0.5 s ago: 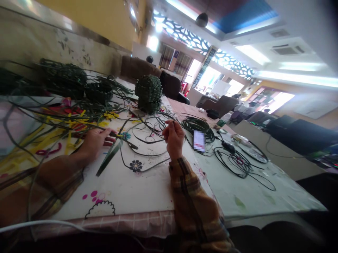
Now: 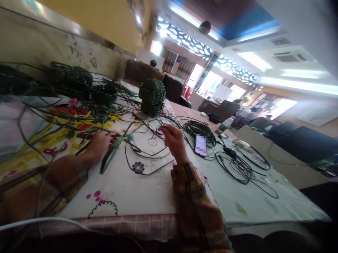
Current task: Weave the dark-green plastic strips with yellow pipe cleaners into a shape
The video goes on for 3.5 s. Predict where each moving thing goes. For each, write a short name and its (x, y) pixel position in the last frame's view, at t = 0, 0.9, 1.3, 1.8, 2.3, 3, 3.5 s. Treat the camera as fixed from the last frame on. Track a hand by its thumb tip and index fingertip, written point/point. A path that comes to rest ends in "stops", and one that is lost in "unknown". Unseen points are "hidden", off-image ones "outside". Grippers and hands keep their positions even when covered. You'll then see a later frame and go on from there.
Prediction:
dark-green strips woven with yellow pipe cleaner: (118, 139) (131, 151) (131, 152) (131, 152) (131, 152) (125, 146) (128, 150)
left hand: (118, 132)/(119, 135) (138, 151)/(136, 153) (139, 154)/(136, 154) stops
right hand: (159, 129)/(158, 132) (135, 142)/(137, 149) (137, 143)/(139, 150) (138, 144)/(139, 150) (139, 143)/(139, 149) (126, 149)/(130, 154) (130, 145)/(131, 154)

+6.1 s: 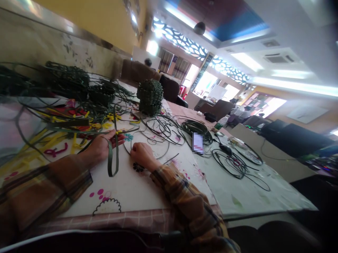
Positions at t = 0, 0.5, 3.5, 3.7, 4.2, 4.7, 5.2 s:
dark-green strips woven with yellow pipe cleaner: (116, 136) (117, 136) (134, 148) stops
left hand: (115, 132)/(117, 132) (116, 132)/(122, 130) (133, 142)/(131, 156) (133, 141)/(132, 150) (134, 142)/(133, 150) (131, 142)/(130, 149) (134, 143)/(133, 155)
right hand: (133, 151)/(132, 153) (161, 132)/(158, 136) (138, 146)/(139, 147) (139, 145)/(139, 148) (138, 146)/(139, 148) (136, 144)/(138, 148) (136, 142)/(138, 149)

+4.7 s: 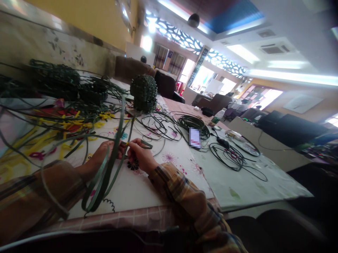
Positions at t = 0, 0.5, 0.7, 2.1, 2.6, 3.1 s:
dark-green strips woven with yellow pipe cleaner: (126, 145) (127, 145) (128, 145) (129, 152) (130, 152) (130, 149)
left hand: (123, 141)/(123, 148) (126, 141)/(125, 153) (126, 141)/(125, 151) (131, 146)/(130, 155) unknown
right hand: (128, 142)/(131, 146) (128, 140)/(131, 147) (133, 135)/(130, 147) (127, 142)/(124, 145) (128, 141)/(126, 145) (131, 139)/(131, 145)

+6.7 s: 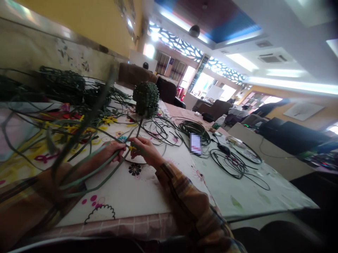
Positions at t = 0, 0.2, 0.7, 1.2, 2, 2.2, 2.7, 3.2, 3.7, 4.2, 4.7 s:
dark-green strips woven with yellow pipe cleaner: (128, 147) (116, 132) (92, 120) (107, 126) (117, 134) (117, 133) (105, 126) (100, 121) (98, 122) (92, 120) (103, 123)
dark-green strips tied with a yellow knot: hidden hidden hidden (129, 125) (135, 132) (136, 130) (128, 115) (122, 113) hidden hidden hidden
right hand: (132, 140)/(129, 143) (131, 131)/(129, 132) (129, 122)/(127, 124) (129, 125)/(134, 127) (135, 131)/(137, 133) (136, 131)/(138, 132) (130, 119)/(128, 120) (122, 116)/(120, 117) (117, 131)/(119, 134) (108, 132)/(108, 132) (114, 118)/(116, 120)

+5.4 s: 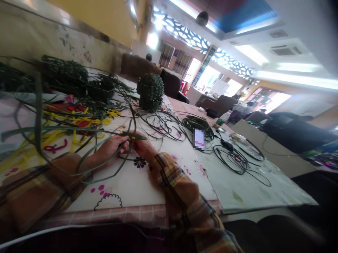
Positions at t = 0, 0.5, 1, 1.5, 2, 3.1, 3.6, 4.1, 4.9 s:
dark-green strips woven with yellow pipe cleaner: (129, 138) (129, 139) (126, 138) (120, 135) (119, 140) (122, 142) (124, 142) (124, 141) (127, 142)
right hand: (127, 137)/(126, 134) (125, 135)/(126, 136) (126, 143)/(128, 139) (126, 137)/(126, 142) (122, 143)/(122, 145) (125, 140)/(127, 141) (130, 135)/(130, 140) (131, 134)/(132, 139) (130, 131)/(130, 133)

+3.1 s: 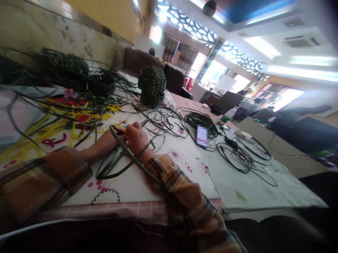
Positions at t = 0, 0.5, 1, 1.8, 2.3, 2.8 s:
right hand: (124, 135)/(126, 137) (129, 130)/(129, 135) (130, 129)/(131, 134) (129, 126)/(129, 128) (123, 136)/(121, 140) (126, 132)/(123, 130)

